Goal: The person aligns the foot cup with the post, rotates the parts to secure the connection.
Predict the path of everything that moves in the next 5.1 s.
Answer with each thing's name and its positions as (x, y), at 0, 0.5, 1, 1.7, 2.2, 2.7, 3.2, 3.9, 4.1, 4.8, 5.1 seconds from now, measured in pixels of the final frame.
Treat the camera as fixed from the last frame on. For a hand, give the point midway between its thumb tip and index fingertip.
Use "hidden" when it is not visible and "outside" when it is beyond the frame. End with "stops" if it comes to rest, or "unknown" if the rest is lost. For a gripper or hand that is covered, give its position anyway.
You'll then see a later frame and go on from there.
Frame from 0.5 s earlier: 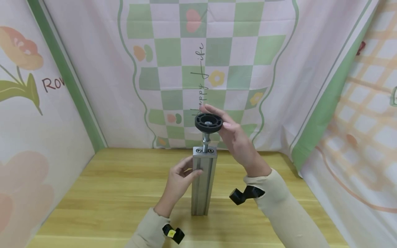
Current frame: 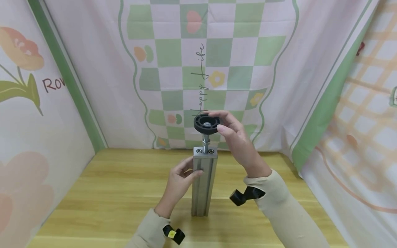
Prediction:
right hand: (222, 121) (218, 123) (223, 113) (221, 118) (221, 126) (222, 115) (221, 119) (218, 117) (221, 114) (219, 119) (217, 122)

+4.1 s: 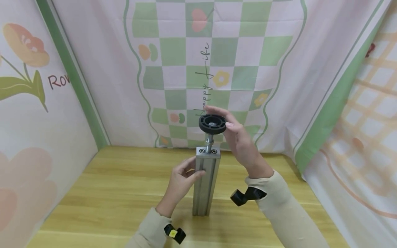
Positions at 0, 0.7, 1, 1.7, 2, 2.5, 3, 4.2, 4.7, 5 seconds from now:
right hand: (225, 114) (223, 120) (221, 122) (224, 119) (224, 123) (223, 119) (225, 115) (216, 122) (223, 115) (222, 117)

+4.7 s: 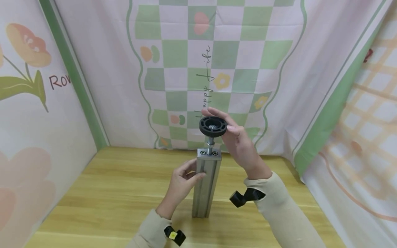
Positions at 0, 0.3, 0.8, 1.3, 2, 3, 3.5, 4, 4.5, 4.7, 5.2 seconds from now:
right hand: (226, 116) (225, 118) (221, 124) (224, 119) (221, 124) (225, 119) (221, 123) (223, 120) (222, 126) (220, 125) (226, 115)

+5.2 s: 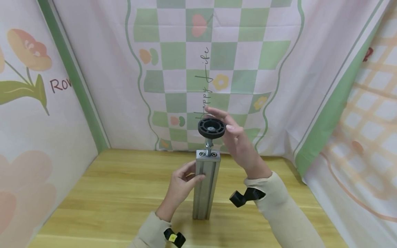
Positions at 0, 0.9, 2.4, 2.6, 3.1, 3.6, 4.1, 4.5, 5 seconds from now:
right hand: (224, 116) (222, 127) (226, 130) (222, 130) (225, 120) (227, 124) (225, 132) (227, 122) (219, 121)

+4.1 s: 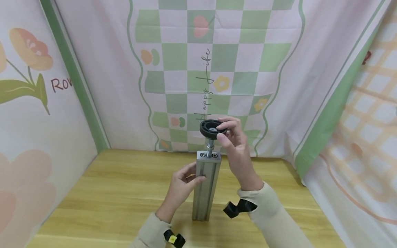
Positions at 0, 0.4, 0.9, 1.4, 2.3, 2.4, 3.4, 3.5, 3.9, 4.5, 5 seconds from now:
right hand: (226, 133) (229, 122) (221, 121) (226, 127) (226, 117) (224, 118) (226, 132) (225, 133) (233, 122) (223, 121) (228, 127)

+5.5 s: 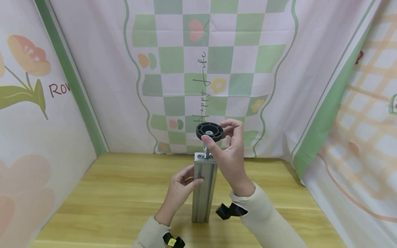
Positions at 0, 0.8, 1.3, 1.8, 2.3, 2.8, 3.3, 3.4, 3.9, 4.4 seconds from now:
right hand: (221, 130) (221, 121) (224, 127) (219, 132) (222, 121) (221, 125) (220, 132) (217, 132) (223, 122) (223, 118)

